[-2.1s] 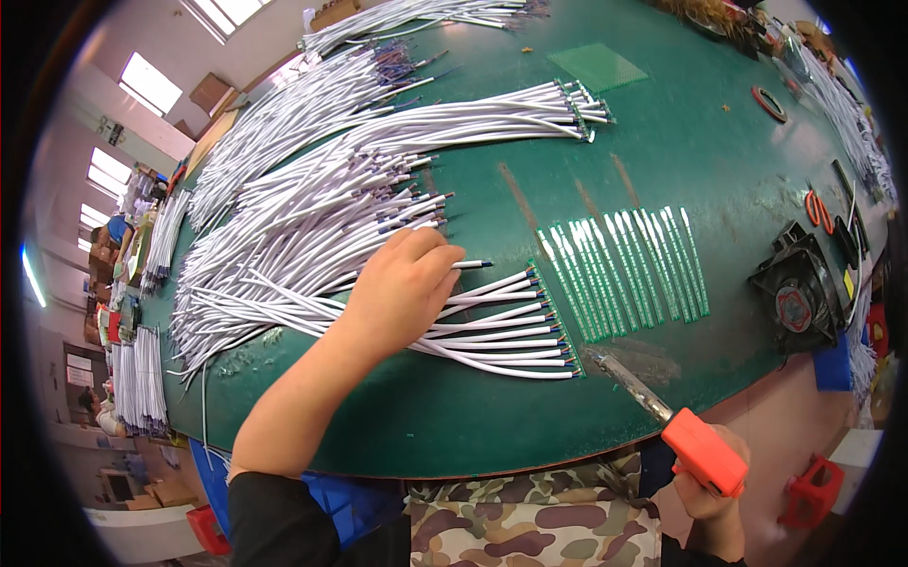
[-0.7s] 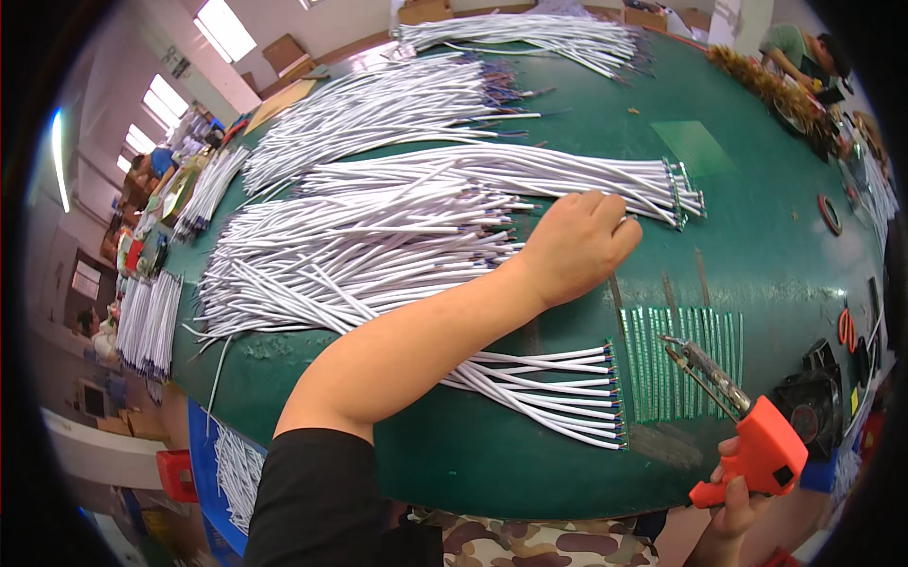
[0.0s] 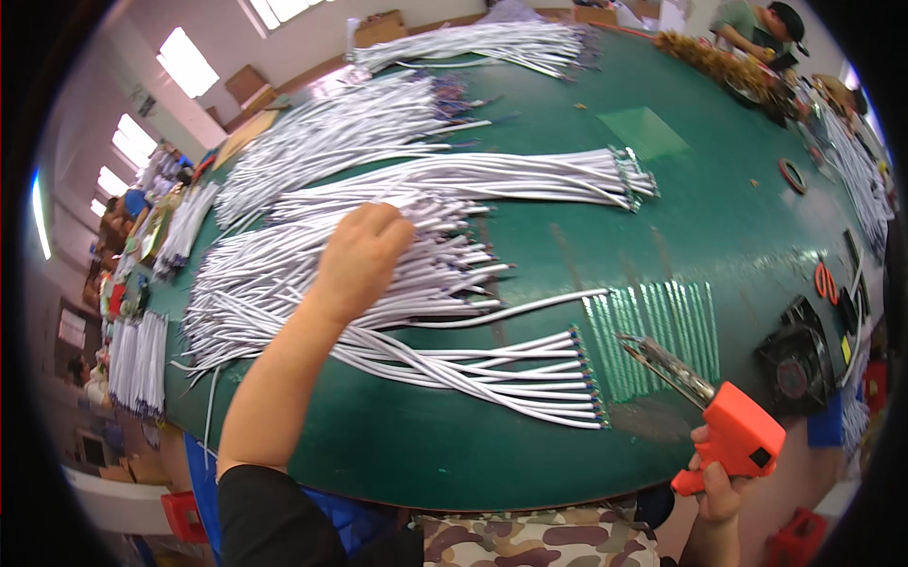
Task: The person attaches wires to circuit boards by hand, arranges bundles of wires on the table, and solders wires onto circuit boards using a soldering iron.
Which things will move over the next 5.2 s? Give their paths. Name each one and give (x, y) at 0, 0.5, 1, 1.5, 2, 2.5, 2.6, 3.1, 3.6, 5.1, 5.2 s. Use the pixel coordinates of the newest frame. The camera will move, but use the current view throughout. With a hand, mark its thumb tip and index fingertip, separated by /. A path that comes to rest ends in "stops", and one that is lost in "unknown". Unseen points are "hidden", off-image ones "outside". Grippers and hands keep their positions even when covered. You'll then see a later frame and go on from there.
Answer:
orange soldering gun: (733, 422) (726, 420) (727, 401) (720, 370) (699, 366) (687, 370) (685, 369) (682, 371) (679, 378) (732, 413) (735, 413)
white wire bundle joined to a green strip: (461, 376) (461, 376) (461, 376) (461, 376) (461, 376) (461, 376) (461, 376) (461, 376) (461, 376) (442, 366) (436, 372)
white wire with blue tip: (518, 309) (518, 309) (551, 267) (537, 296) stops
white wire with blue tip: (397, 220) (446, 320) (450, 312) (454, 305) (460, 301) (461, 301) (462, 301) (465, 301) (465, 301) (416, 343) (416, 343)
left hand: (402, 243)/(406, 234) (566, 322)/(587, 309) (552, 291)/(566, 275) (570, 311)/(575, 293) (557, 316)/(580, 307) (551, 319)/(580, 307) (552, 318)/(580, 306) (553, 317)/(580, 306) (550, 318)/(579, 306) (361, 361)/(369, 348) (364, 376)/(367, 366)
right hand: (710, 466)/(726, 417) (705, 461)/(710, 427) (707, 448)/(711, 402) (704, 414)/(705, 370) (683, 411)/(683, 376) (666, 417)/(675, 379) (665, 414)/(675, 374) (664, 413)/(673, 369) (660, 422)/(676, 371) (713, 455)/(729, 409) (716, 455)/(729, 410)

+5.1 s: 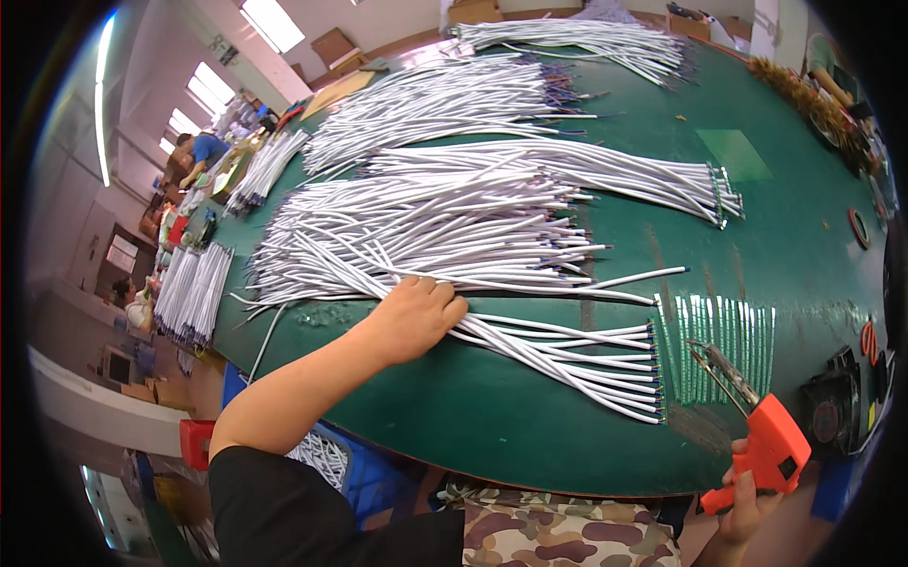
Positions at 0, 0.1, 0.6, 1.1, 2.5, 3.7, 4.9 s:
orange soldering gun: (770, 437) (773, 437) (763, 447) (771, 447) (770, 438) (725, 417) (763, 436)
white wire bundle joined to a green strip: (511, 342) (504, 347) (501, 377) (516, 386) (509, 399) stops
narrow green circuit strip: (670, 352) (670, 352) (669, 352) (676, 369) stops
white wire with blue tip: hidden hidden hidden hidden (492, 174) (531, 278) (534, 292)
left hand: (439, 321)/(450, 310) (438, 336)/(444, 327) (425, 381)/(440, 363) (578, 417)/(610, 381) (498, 187)/(502, 171) (630, 346)/(636, 339) (633, 344)/(657, 324)
right hand: (746, 474)/(768, 433) (748, 474)/(768, 434) (737, 482)/(761, 436) (742, 481)/(760, 441) (746, 473)/(769, 431) (711, 448)/(712, 403) (742, 479)/(743, 438)

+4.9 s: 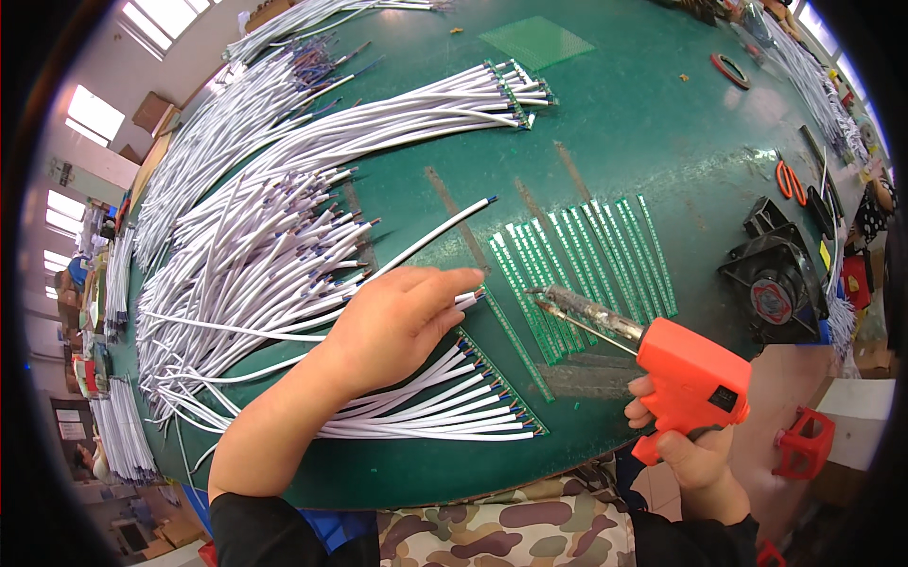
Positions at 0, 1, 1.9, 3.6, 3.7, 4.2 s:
orange soldering gun: (684, 369) (639, 377) (630, 383) (683, 367) (675, 373) (673, 381)
white wire with blue tip: (284, 336) (306, 342) (309, 345) (323, 357) stops
white wire with blue tip: hidden hidden hidden (218, 330) (238, 357) (271, 353)
left hand: (456, 320)/(474, 285) (453, 326)/(480, 309) (451, 328)/(480, 310) (341, 255)/(360, 213) (410, 311)/(431, 279) (436, 317)/(465, 283)
right hand: (672, 437)/(657, 376) (615, 438)/(622, 393) (606, 436)/(623, 376) (666, 414)/(675, 364) (651, 429)/(653, 385) (644, 434)/(645, 394)

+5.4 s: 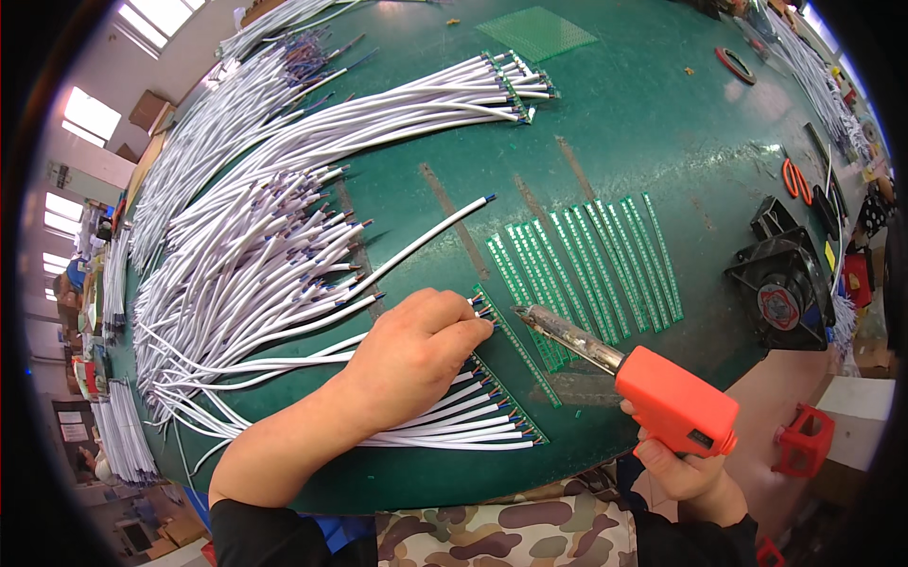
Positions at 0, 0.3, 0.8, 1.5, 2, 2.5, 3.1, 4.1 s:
orange soldering gun: (667, 394) (652, 399) (641, 402) (632, 406) (652, 405) (671, 389) (682, 385) (670, 404)
white wire with blue tip: hidden hidden hidden hidden hidden hidden (260, 197) (293, 355)
right hand: (634, 452)/(643, 407) (621, 454)/(635, 406) (615, 450)/(636, 395) (609, 450)/(635, 394) (620, 450)/(644, 397) (652, 436)/(655, 396) (663, 430)/(669, 384) (640, 459)/(658, 405)

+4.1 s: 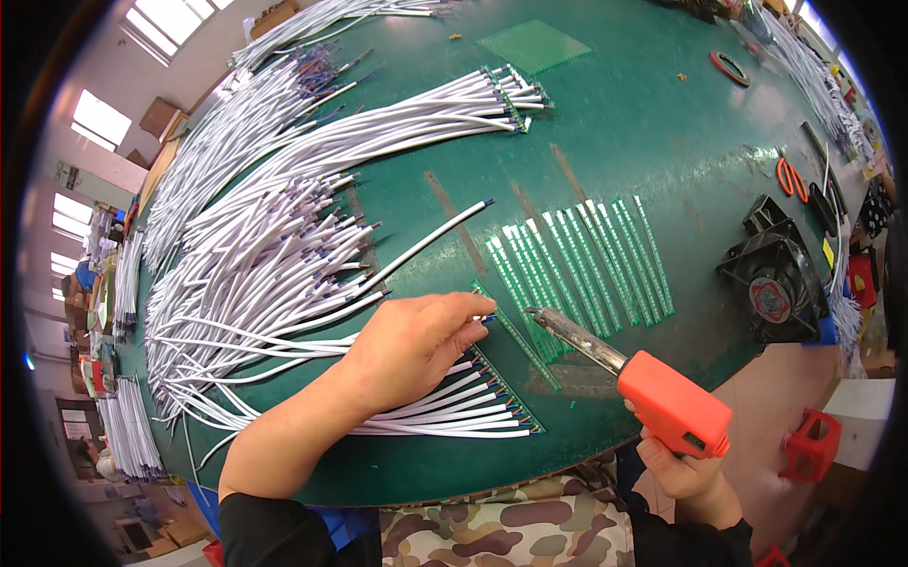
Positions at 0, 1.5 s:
orange soldering gun: (664, 397) (642, 398)
white wire with blue tip: (305, 343) (338, 350)
left hand: (478, 337)/(486, 311) (473, 354)/(494, 325)
right hand: (635, 452)/(652, 398) (615, 444)/(638, 386)

